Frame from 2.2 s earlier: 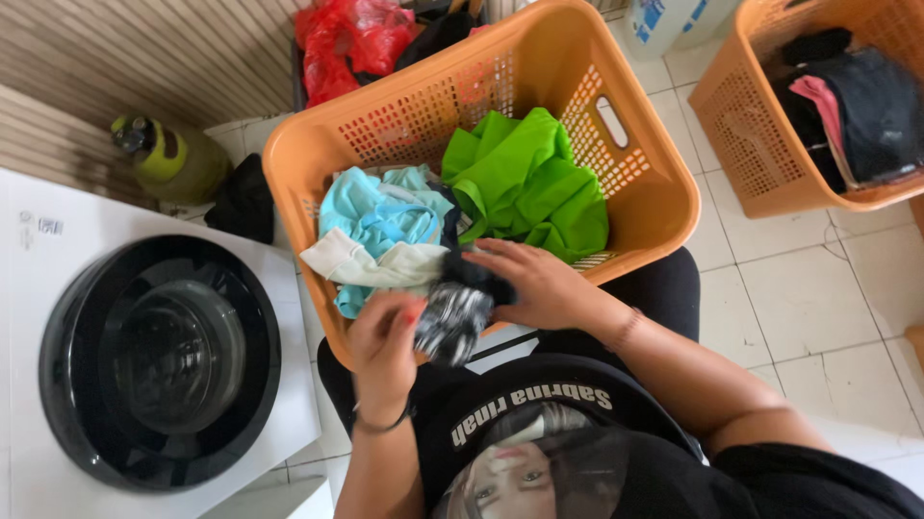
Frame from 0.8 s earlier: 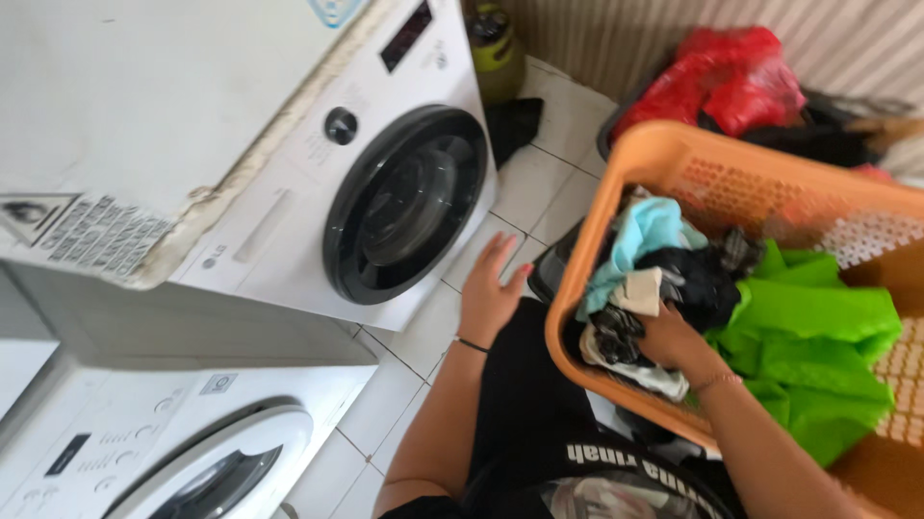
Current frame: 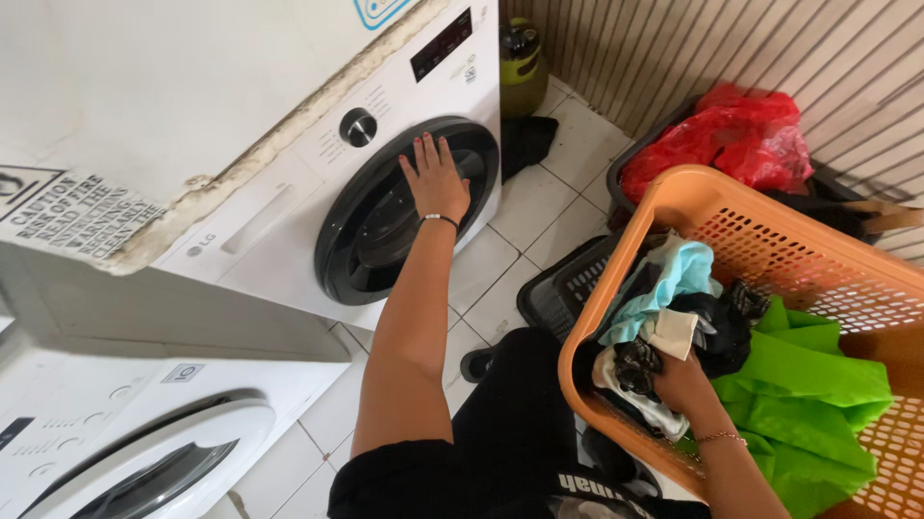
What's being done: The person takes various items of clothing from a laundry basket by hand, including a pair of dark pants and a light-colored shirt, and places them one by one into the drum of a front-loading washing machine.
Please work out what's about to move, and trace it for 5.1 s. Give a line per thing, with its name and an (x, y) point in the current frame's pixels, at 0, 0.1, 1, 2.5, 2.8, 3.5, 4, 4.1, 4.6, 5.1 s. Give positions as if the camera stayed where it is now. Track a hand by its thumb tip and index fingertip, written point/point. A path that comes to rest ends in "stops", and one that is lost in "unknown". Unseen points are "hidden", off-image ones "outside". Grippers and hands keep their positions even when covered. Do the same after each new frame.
round black washing machine door: (407, 211) (407, 208) (431, 248) (381, 312) (371, 317) (369, 325) (373, 325) (367, 332) (314, 367) (314, 384)
black garment with plaid trim: (703, 334) (706, 330) (711, 335) (708, 344) (707, 344) (708, 355) (718, 355) (717, 354) (731, 359) (717, 327)
left hand: (467, 181)/(439, 137) (466, 177)/(440, 132) (495, 240)/(476, 187) (408, 358)/(395, 334) (398, 364)/(386, 346) (391, 383)/(378, 355) (391, 404)/(378, 378) (385, 420)/(372, 393) (304, 461)/(286, 426) (301, 426)/(267, 415)
right hand: (645, 366)/(645, 330) (645, 366)/(645, 335) (645, 372)/(646, 334) (652, 398)/(644, 358) (649, 397)/(644, 357) (654, 416)/(649, 365) (656, 421)/(654, 375) (660, 424)/(655, 377) (675, 420)/(668, 373) (647, 368)/(645, 332)

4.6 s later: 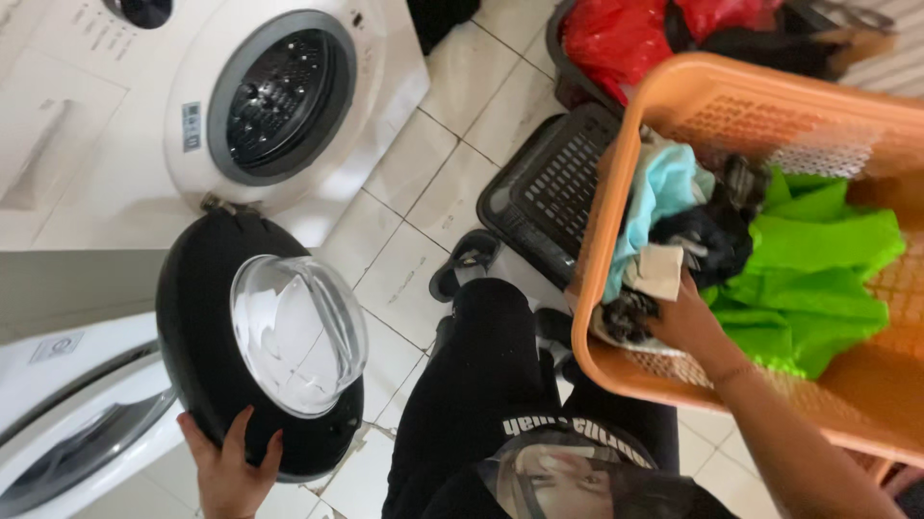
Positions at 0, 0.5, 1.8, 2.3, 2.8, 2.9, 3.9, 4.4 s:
round black washing machine door: (263, 343) (275, 365) (302, 367) stops
black garment with plaid trim: (699, 248) (685, 218) (662, 252) (686, 284) (715, 361) (727, 356) (682, 353) (640, 340)
left hand: (280, 438)/(249, 411) (265, 409)/(221, 410) (554, 252)/(563, 187) (551, 256)/(560, 189) (623, 318)/(665, 288) (600, 276)/(633, 259) (581, 305)/(603, 295) (571, 398)/(596, 380)
right hand: (645, 317)/(637, 273) (616, 272)/(611, 236) (625, 294)/(616, 269) (708, 297)/(697, 273) (769, 330)/(756, 307) (830, 376)/(818, 348) (766, 392)/(784, 366) (641, 346)/(665, 314)

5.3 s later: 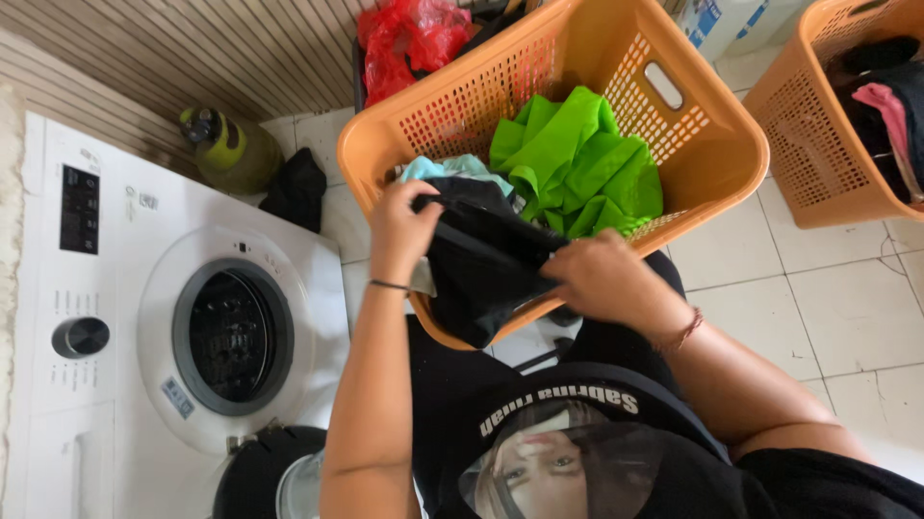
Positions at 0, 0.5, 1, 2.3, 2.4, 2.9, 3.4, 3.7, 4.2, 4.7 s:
black garment with plaid trim: (484, 262) (503, 214) (535, 220) (437, 278) (413, 293) (372, 333) hidden hidden hidden hidden
left hand: (439, 202)/(431, 192) (420, 190)/(415, 180) (497, 225)/(489, 211) (407, 323)/(402, 289) (398, 323)/(391, 302) (367, 350)/(363, 347) (280, 350)/(279, 343) (363, 328)/(369, 309) (448, 302)/(434, 278) (479, 311)/(444, 271)
right hand: (552, 296)/(545, 278) (608, 187)/(589, 171) (546, 220)/(546, 155) (468, 294)/(451, 269) (441, 314)/(419, 278) (448, 328)/(426, 312) (458, 320)/(436, 305) (470, 320)/(445, 289) (504, 265)/(497, 234) (507, 250)/(499, 238)

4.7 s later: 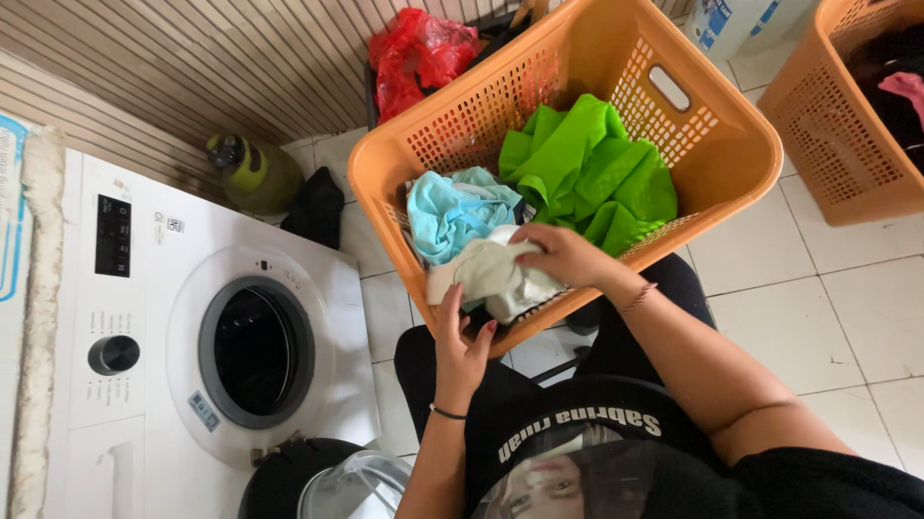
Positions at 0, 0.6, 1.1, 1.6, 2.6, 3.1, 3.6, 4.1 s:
off-white garment: (494, 271) (556, 231) (511, 245) (474, 252) (485, 294) (507, 256) (503, 266) (502, 291)
left hand: (494, 322)/(458, 284) (449, 275)/(458, 269) (370, 285)/(376, 268) (416, 258)/(418, 238) (421, 349)/(424, 348) (475, 320)/(470, 312) (491, 268)/(481, 238) (411, 263)/(417, 265)
right hand: (521, 261)/(512, 248) (637, 186)/(617, 173) (648, 154)/(644, 144) (492, 327)/(486, 279) (535, 252)/(533, 234) (548, 174)/(544, 170) (529, 297)/(520, 291) (557, 279)/(543, 237)

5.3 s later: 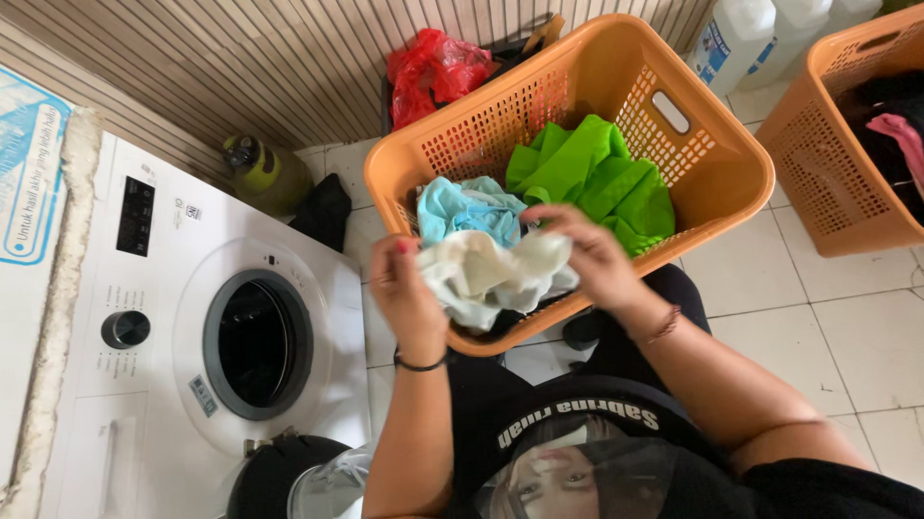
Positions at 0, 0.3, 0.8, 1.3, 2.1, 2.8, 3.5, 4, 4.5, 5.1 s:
off-white garment: (491, 274) (515, 259) (527, 254) (503, 266) (374, 358) (316, 363) (259, 368) stops
light blue garment: (466, 212) (466, 212) (466, 212) (466, 212) (466, 212) (466, 212) (466, 212) (482, 241) (497, 237) (509, 233)
left hand: (406, 242)/(417, 246) (500, 282)/(456, 219) (482, 270)/(480, 249) (488, 292)/(428, 257) (388, 358)/(393, 348) (295, 334)/(294, 333) (451, 280)/(437, 253) (514, 308)/(502, 286) (510, 362)/(527, 330) (543, 322)/(500, 266)
right hand: (548, 251)/(533, 248) (533, 254)/(526, 228) (597, 211)/(568, 205) (571, 237)/(541, 238) (496, 363)/(470, 330) (503, 355)/(479, 322) (502, 291)/(490, 266) (525, 284)/(522, 260) (558, 249)/(559, 239) (549, 286)/(519, 250)

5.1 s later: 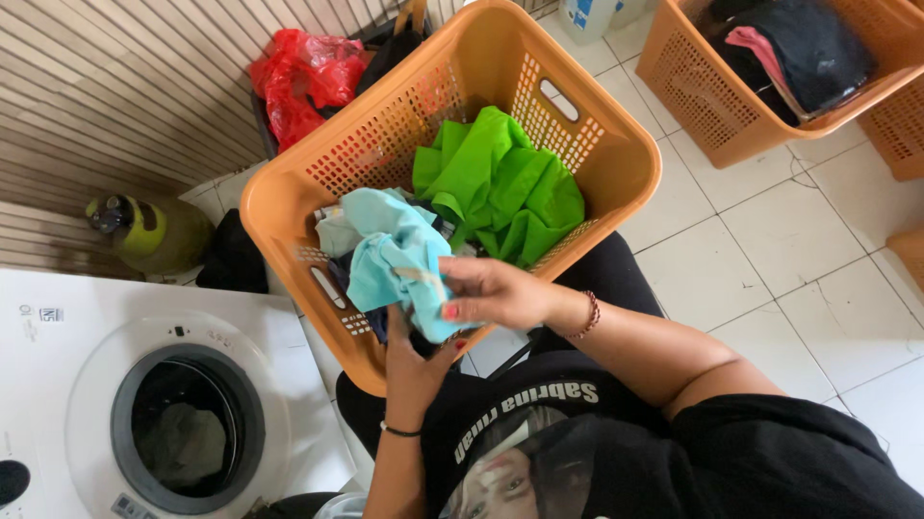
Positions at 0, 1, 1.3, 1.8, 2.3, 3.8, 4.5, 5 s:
light blue garment: (400, 262) (518, 204) (429, 263) (368, 234) (475, 266) (388, 271) (391, 240) (403, 240)
left hand: (460, 340)/(407, 290) (380, 235)/(385, 223) (304, 222)/(378, 190) (250, 246)/(277, 198) (499, 285)/(485, 248) (305, 263)/(304, 250) (239, 309)/(221, 307) (277, 301)/(266, 297)
right hand: (447, 313)/(414, 278) (629, 229)/(646, 150) (514, 306)/(485, 253) (467, 324)/(449, 293) (511, 227)/(495, 235) (561, 237)/(547, 233) (526, 157)/(520, 145) (540, 194)/(528, 179)

